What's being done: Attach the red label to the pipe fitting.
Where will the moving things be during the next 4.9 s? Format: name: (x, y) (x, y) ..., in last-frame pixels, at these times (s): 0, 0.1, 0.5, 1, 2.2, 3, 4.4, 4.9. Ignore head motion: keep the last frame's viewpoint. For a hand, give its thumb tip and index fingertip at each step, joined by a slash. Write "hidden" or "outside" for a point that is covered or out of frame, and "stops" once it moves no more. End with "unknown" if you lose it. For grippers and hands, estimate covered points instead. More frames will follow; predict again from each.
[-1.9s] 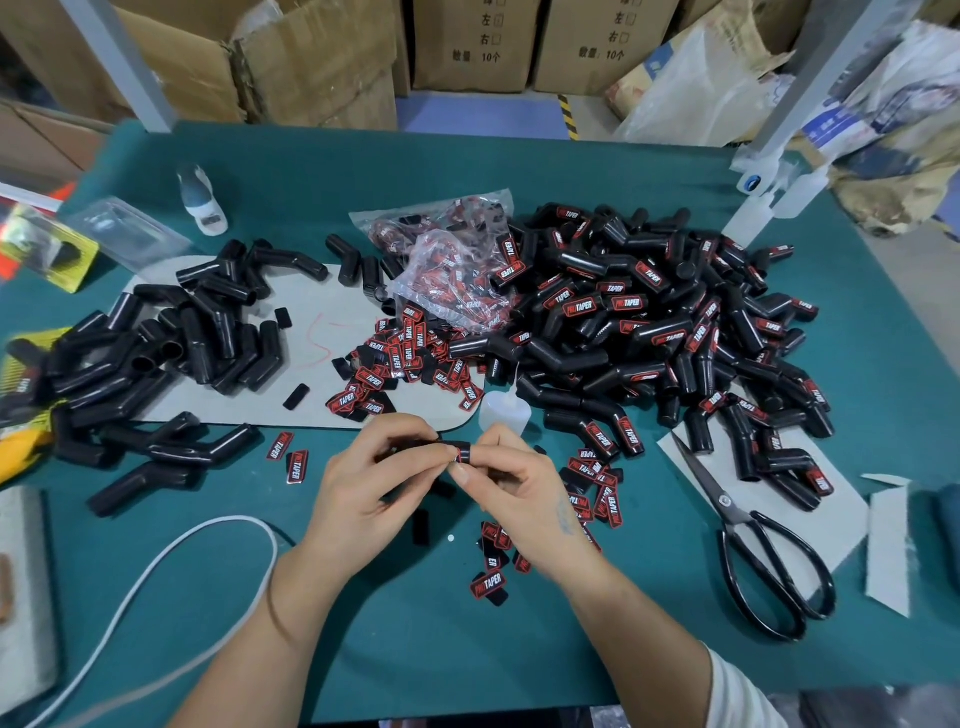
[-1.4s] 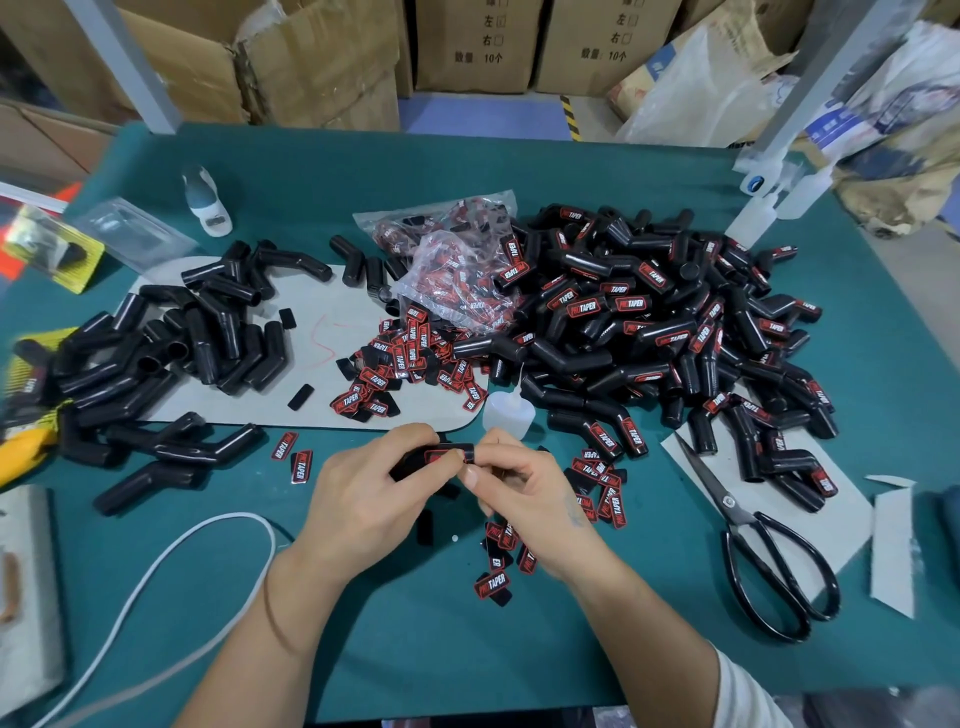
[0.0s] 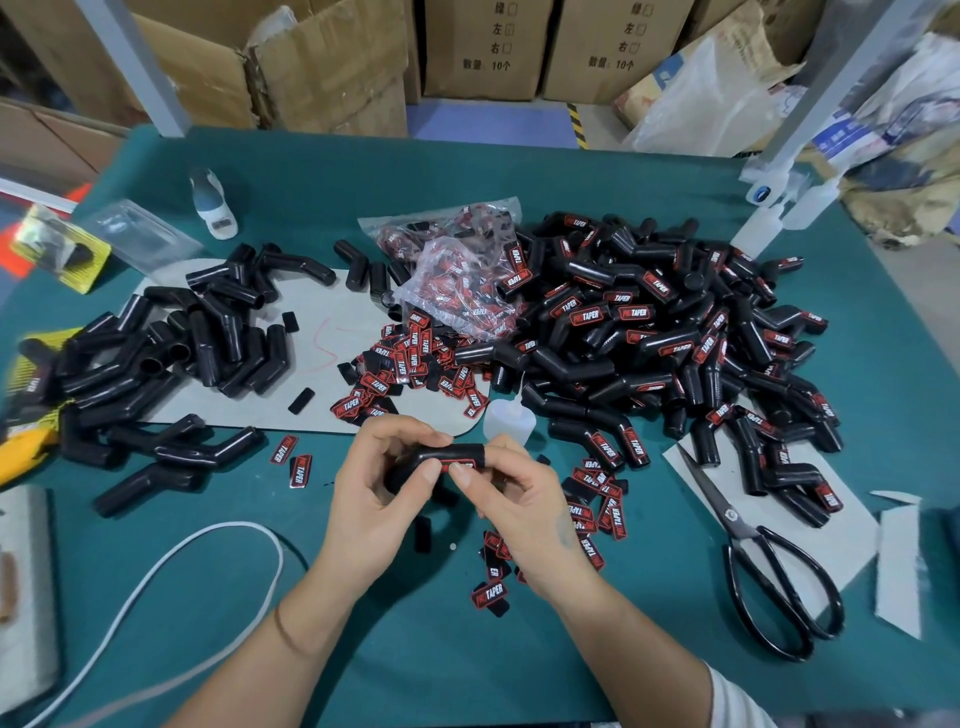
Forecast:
black pipe fitting with red label: (435, 458) (431, 453) (442, 456) (431, 453) (434, 451) (441, 458) (459, 462) (498, 496)
left hand: (431, 457)/(427, 434) (425, 448)/(427, 435) (435, 455)/(445, 447) (431, 451)/(438, 442) (442, 461)/(437, 423) (444, 469)/(440, 424) (450, 470)/(457, 433) (496, 509)/(497, 458)
right hand: (456, 462)/(446, 452) (460, 459)/(452, 453) (470, 455)/(461, 469) (458, 455)/(451, 466) (456, 469)/(445, 451) (456, 469)/(446, 454) (478, 469)/(470, 479) (524, 511)/(533, 478)

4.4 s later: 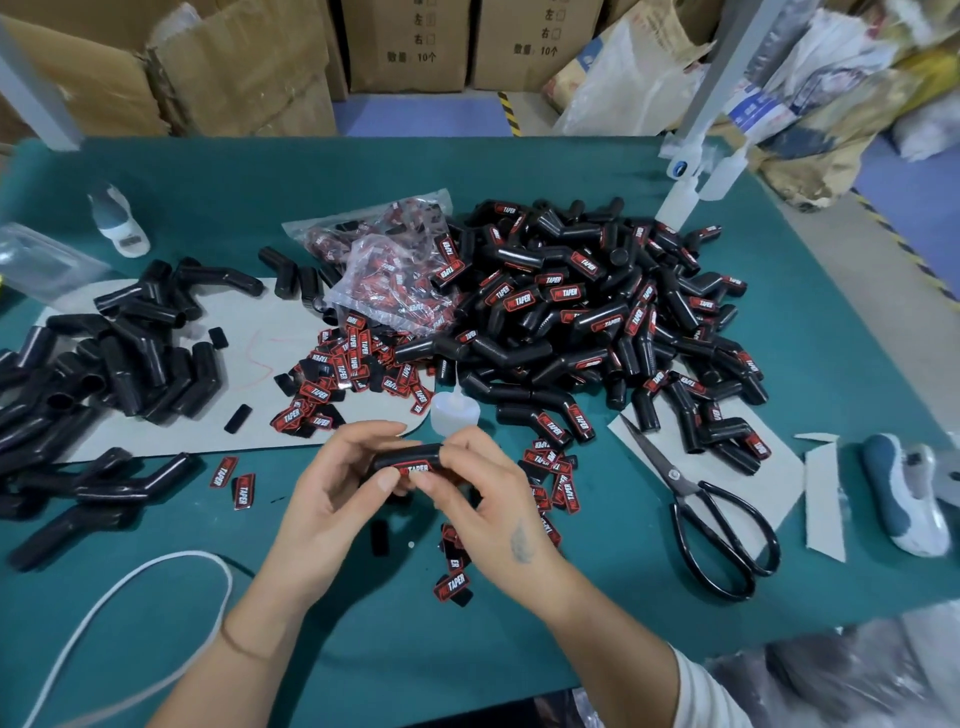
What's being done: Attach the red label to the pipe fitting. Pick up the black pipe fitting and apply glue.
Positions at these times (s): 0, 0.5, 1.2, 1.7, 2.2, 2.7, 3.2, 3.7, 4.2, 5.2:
black pipe fitting with red label: (402, 459) (446, 487) (570, 390) (563, 390) (557, 394) (559, 393) (555, 426) (430, 512) (528, 432) (561, 394)
plain black angled pipe fitting: (178, 381) (178, 381) (178, 381) (178, 381) (178, 381) (178, 381) (178, 381) (178, 381) (178, 381) (287, 365)
left hand: (393, 469)/(398, 431) (446, 501)/(442, 450) (419, 477)/(434, 449) (420, 478)/(435, 452) (418, 474)/(434, 452) (305, 418)/(321, 398) (369, 454)/(383, 442) (447, 508)/(445, 477) (430, 488)/(428, 434) (285, 395)/(281, 376)
right hand: (422, 464)/(415, 475) (473, 498)/(477, 465) (592, 406)/(603, 382) (590, 403)/(592, 378) (588, 406)/(580, 385) (578, 404)/(579, 379) (577, 438)/(588, 414) (466, 504)/(463, 498) (542, 444)/(546, 423) (461, 436)/(471, 384)

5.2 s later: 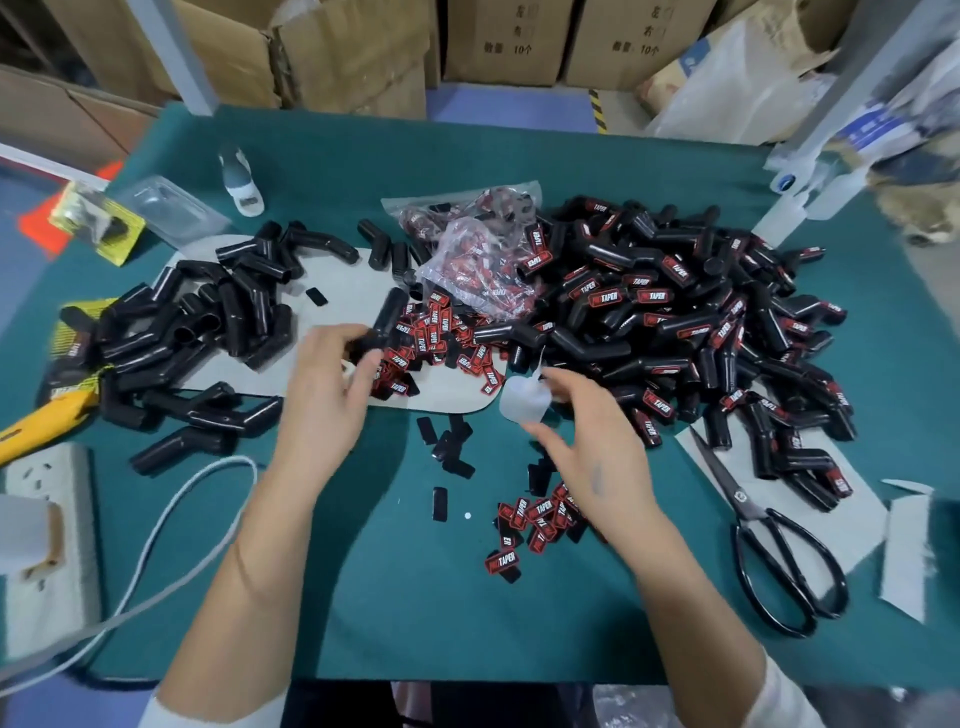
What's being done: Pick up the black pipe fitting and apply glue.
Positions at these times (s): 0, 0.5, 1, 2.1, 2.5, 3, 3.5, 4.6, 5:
plain black angled pipe fitting: (379, 330) (456, 397) (453, 415) stops
white glue bottle with needle tip: (525, 398) (584, 396) (610, 393) (603, 404) stops
left hand: (372, 357)/(371, 340) (459, 425)/(462, 356) (468, 435)/(461, 364) (461, 430)/(459, 358) stops
right hand: (529, 422)/(545, 373) (584, 392)/(576, 353) (601, 395)/(603, 376) (594, 410)/(605, 393) (595, 409)/(603, 391) (595, 403)/(604, 391) (596, 408)/(607, 391) stops

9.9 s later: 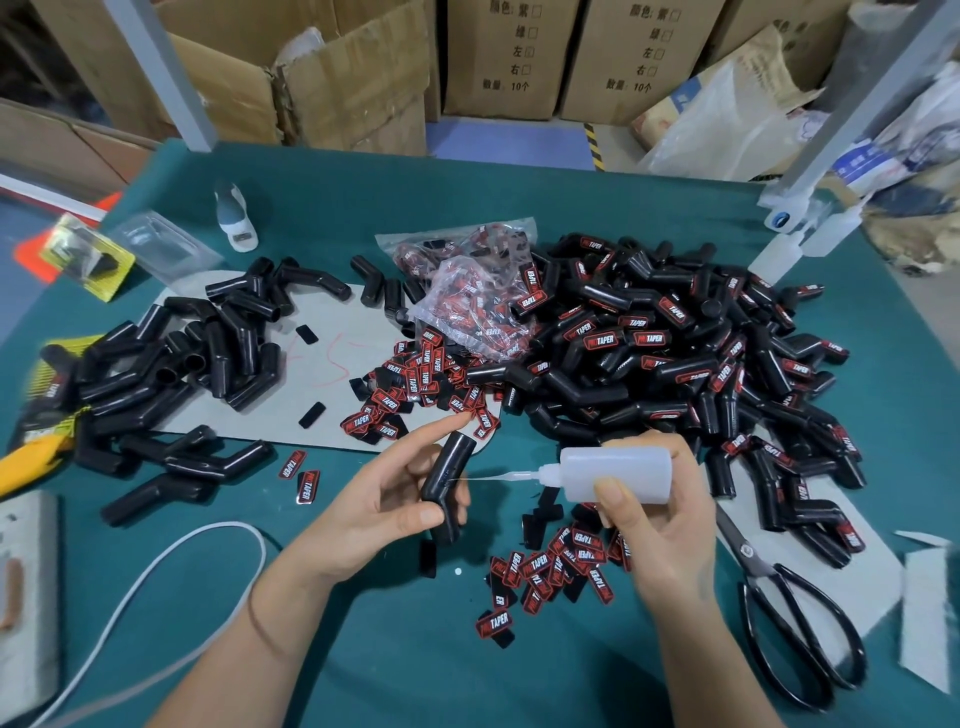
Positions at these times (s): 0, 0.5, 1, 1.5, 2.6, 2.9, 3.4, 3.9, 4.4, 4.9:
white glue bottle with needle tip: (612, 474) (617, 471) (622, 468) (618, 472) (629, 467) stops
right hand: (603, 478)/(616, 455) (607, 473)/(620, 451) (611, 470)/(625, 450) (607, 472)/(623, 453) (618, 466)/(636, 447) (619, 468)/(634, 447) (617, 466)/(633, 448) (619, 467)/(635, 451) (623, 461)/(635, 443) (627, 459)/(640, 441)

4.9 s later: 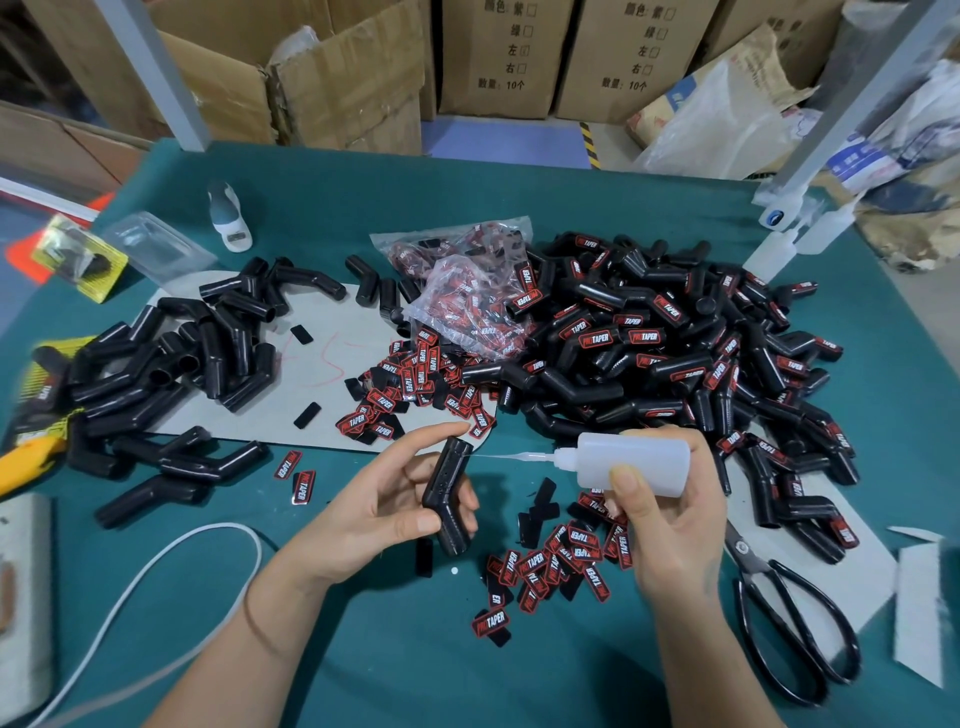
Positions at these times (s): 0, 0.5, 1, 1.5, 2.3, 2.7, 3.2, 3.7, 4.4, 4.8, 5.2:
right hand: (622, 457)/(634, 439) (621, 460)/(630, 444) (617, 463)/(625, 446) (608, 471)/(616, 451) (616, 463)/(622, 444) (611, 468)/(621, 446) (610, 471)/(623, 450) (604, 472)/(616, 451) (612, 464)/(623, 445) (611, 466)/(625, 448) (606, 471)/(619, 450)

